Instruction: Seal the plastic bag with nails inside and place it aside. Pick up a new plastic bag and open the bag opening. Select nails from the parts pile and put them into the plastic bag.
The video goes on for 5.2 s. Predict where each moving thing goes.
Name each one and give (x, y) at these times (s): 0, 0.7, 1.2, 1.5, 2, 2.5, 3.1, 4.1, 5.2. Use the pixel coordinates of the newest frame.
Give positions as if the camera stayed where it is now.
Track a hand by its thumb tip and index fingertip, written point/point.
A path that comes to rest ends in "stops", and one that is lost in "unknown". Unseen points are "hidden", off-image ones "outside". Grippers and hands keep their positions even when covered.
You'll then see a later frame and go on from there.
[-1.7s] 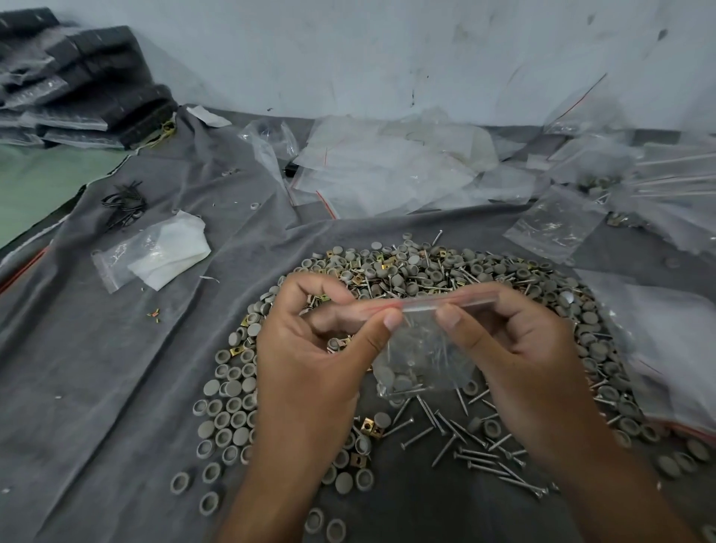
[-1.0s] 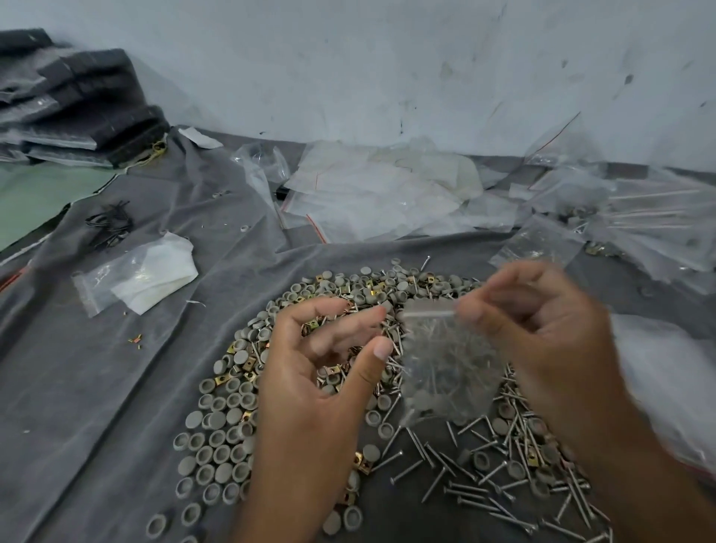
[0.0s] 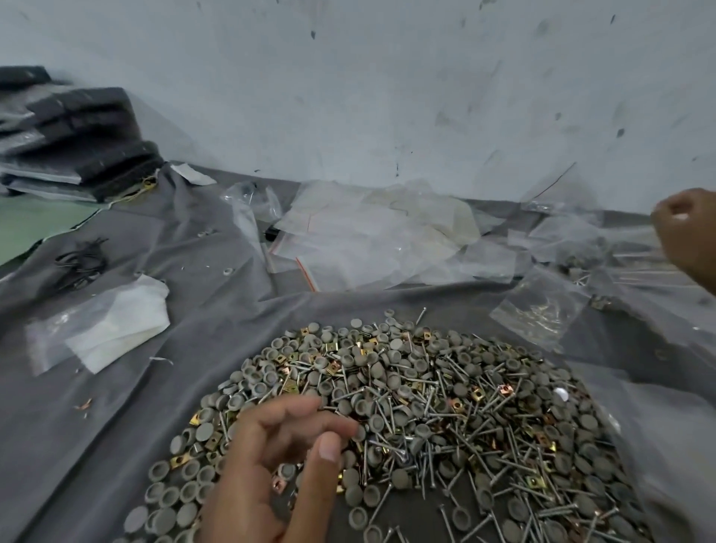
small clear zip bag with red seal line: hidden hidden hidden hidden outside (424, 482) (416, 498) (383, 424) (405, 435)
left hand: (347, 472)/(324, 416) (375, 473)/(366, 443) (370, 474)/(362, 437) (385, 480)/(377, 445) outside/(490, 542) (418, 482)/(422, 484) (398, 473)/(417, 476) (379, 470)/(379, 434) (405, 493)/(397, 448)
right hand: (662, 210)/(660, 223) (484, 439)/(481, 390) outside outside (462, 469)/(493, 430) (416, 468)/(435, 430) (424, 483)/(455, 460) outside/(432, 541) (459, 482)/(453, 497)

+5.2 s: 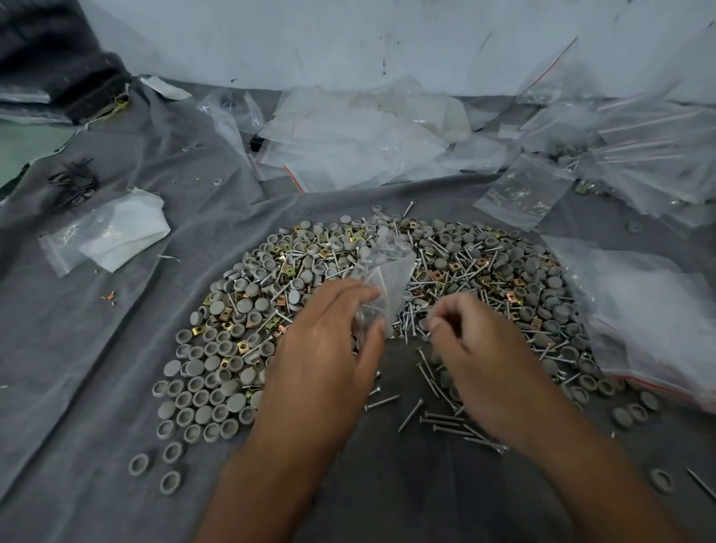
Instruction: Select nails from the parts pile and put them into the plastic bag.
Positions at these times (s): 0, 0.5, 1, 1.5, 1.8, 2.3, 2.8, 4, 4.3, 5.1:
small clear zip bag with red seal line: (383, 280) (377, 269) (365, 281) (346, 281) (348, 290) (352, 296) (350, 295) (374, 294) (387, 314) (381, 316)
silver nail: (428, 333) (396, 337) (387, 326) hidden hidden hidden hidden hidden hidden hidden
small bunch of silver nails: hidden hidden hidden (410, 415) (410, 421) (373, 410) (381, 398) (406, 341) (408, 341) hidden
left hand: (382, 320)/(377, 293) (377, 342)/(385, 284) (396, 340)/(400, 286) (369, 325)/(362, 266) (361, 326)/(356, 271) (362, 331)/(358, 270) (367, 332)/(360, 273) (417, 355)/(414, 297) (417, 353)/(410, 292) (402, 356)/(399, 284)
right hand: (428, 313)/(423, 325) (404, 321)/(398, 310) (399, 324)/(404, 304) (424, 422)/(421, 387) (403, 420)/(411, 402) (376, 402)/(374, 395) (379, 389)/(376, 380) (412, 343)/(402, 326) (410, 344)/(401, 321) (401, 415)/(401, 403)

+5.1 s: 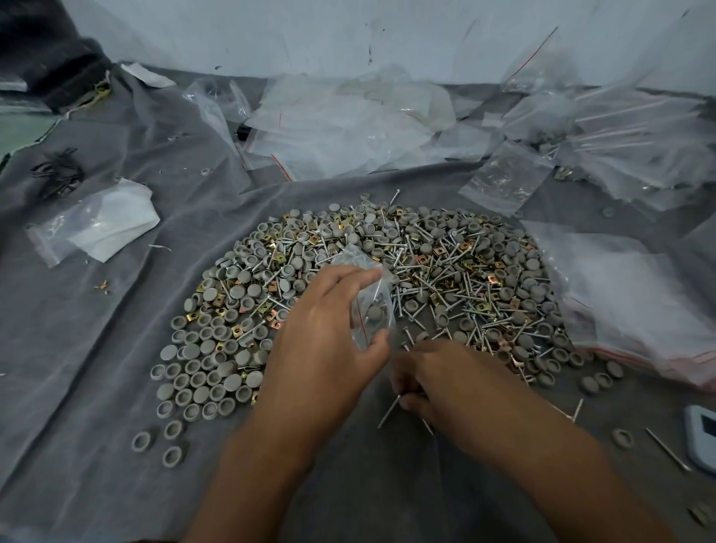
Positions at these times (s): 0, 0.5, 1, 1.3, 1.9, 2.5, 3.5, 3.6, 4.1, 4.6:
silver nail: hidden (408, 327) (403, 283) (387, 305) hidden hidden hidden hidden hidden hidden
silver nail: hidden hidden hidden hidden (404, 361) (389, 315) hidden hidden hidden hidden
round gray plastic cap: hidden hidden hidden hidden hidden hidden hidden hidden (465, 216) (418, 297)
left hand: (389, 333)/(385, 266) (393, 333)/(384, 269) (401, 334)/(396, 278) (393, 332)/(388, 275) (392, 331)/(386, 265) (393, 335)/(392, 273) (387, 330)/(384, 264) (389, 329)/(386, 263) (393, 331)/(389, 266) (400, 334)/(395, 274)
right hand: (389, 389)/(389, 378) (414, 303)/(406, 312) (412, 280)/(400, 278) (389, 307)/(382, 296) (405, 359)/(403, 345) (405, 322)/(396, 293) (429, 235)/(425, 225) (433, 234)/(426, 225) (463, 218)/(443, 211) (394, 302)/(384, 293)

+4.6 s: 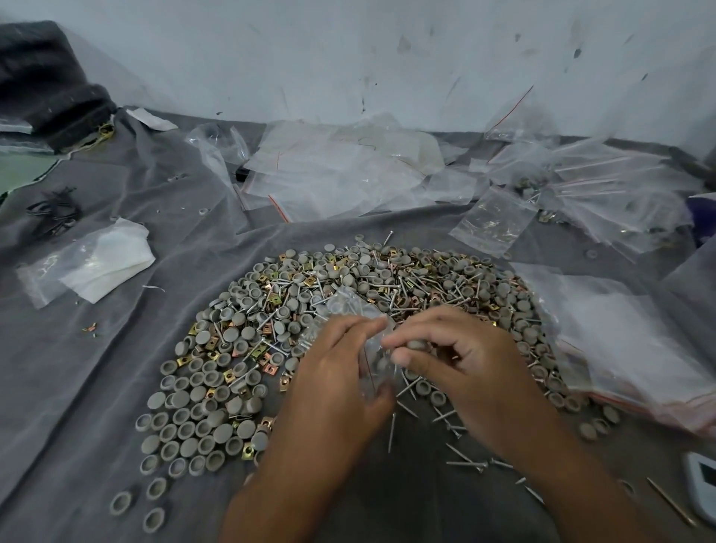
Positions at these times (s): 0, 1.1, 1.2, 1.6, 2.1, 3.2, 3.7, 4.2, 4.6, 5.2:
small clear zip bag with red seal line: (367, 341) (370, 341) (371, 341) (372, 340) (366, 339) (372, 337) (363, 334) (365, 327) (367, 336) (372, 346)
round gray plastic cap: hidden hidden hidden hidden hidden hidden (420, 382) (371, 365) (380, 358) hidden
left hand: (397, 381)/(392, 320) (392, 382)/(388, 318) (391, 383)/(389, 319) (393, 384)/(391, 319) (395, 378)/(388, 317) (370, 381)/(389, 315) (371, 370)/(385, 306) (396, 379)/(393, 314) (390, 382)/(390, 316) (390, 377)/(385, 309)
right hand: (391, 350)/(381, 342) (469, 345)/(464, 323) (467, 341)/(465, 329) (436, 331)/(445, 329) (392, 351)/(391, 336) (424, 391)/(419, 365) (411, 379)/(414, 361) (375, 373)/(375, 357) (393, 366)/(389, 343) (459, 321)/(455, 305)

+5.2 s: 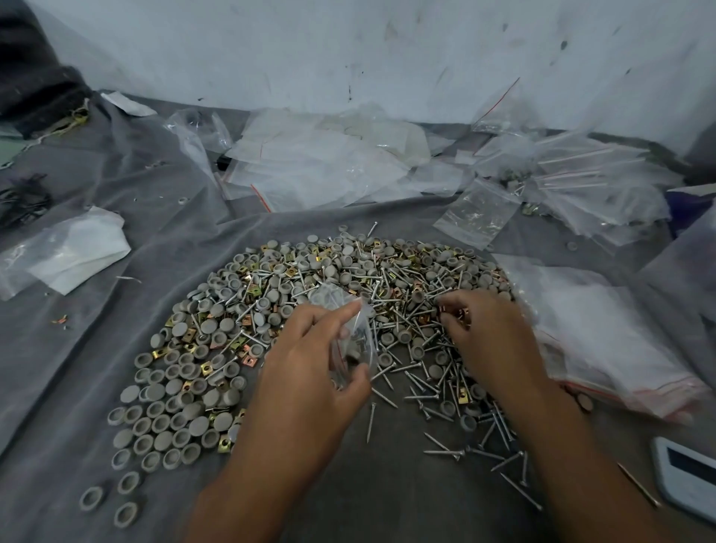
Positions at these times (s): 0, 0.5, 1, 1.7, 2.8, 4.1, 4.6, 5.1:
small clear zip bag with red seal line: (350, 336) (350, 335) (349, 333) (352, 332) (349, 332) (262, 283) (222, 279) (281, 309)
left hand: (368, 367)/(363, 299) (370, 366)/(366, 295) (371, 366)/(366, 296) (373, 367)/(368, 301) (371, 368)/(363, 299) (287, 316)/(264, 224) (251, 305)/(223, 212) (298, 335)/(291, 256)
right hand: (440, 312)/(437, 296) (456, 317)/(445, 302) (465, 323)/(461, 318) (390, 324)/(377, 317) (371, 329)/(381, 315) (458, 404)/(450, 378) (378, 361)/(368, 364) (307, 417)/(299, 394)

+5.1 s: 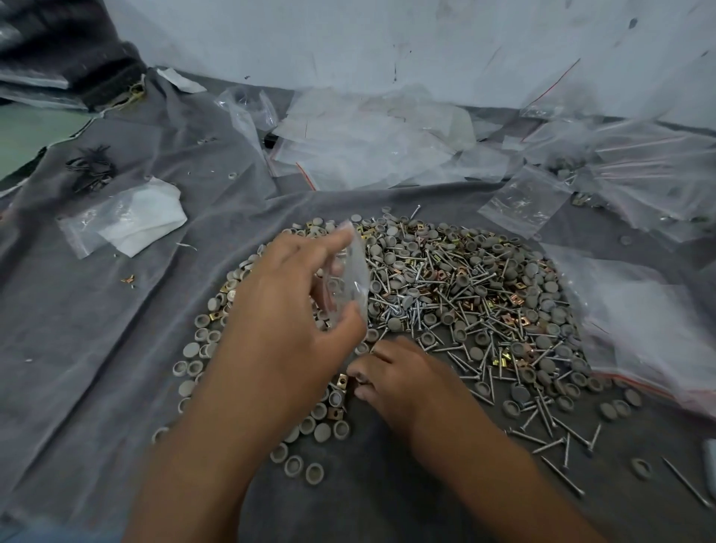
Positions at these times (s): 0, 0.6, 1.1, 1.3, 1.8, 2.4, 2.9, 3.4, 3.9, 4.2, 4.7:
small clear zip bag with red seal line: (346, 277) (356, 286) (381, 303) (386, 316) (385, 315) (312, 267) (292, 261) (302, 264) (364, 292) (413, 319) (412, 318)
left hand: (362, 302)/(356, 227) (373, 305)/(370, 235) (402, 324)/(403, 255) (406, 341)/(420, 272) (408, 336)/(413, 268) (334, 291)/(324, 215) (317, 281)/(297, 206) (324, 287)/(310, 214) (392, 316)/(387, 243) (435, 337)/(440, 266) (437, 337)/(435, 265)
right hand: (351, 386)/(343, 364) (376, 382)/(385, 369) (402, 300)/(404, 297) (398, 306)/(397, 296) (402, 321)/(409, 304) (340, 377)/(314, 362) (345, 343)/(321, 331) (317, 358)/(314, 358) (431, 286)/(416, 272) (434, 290)/(423, 279) (436, 296)/(420, 290)

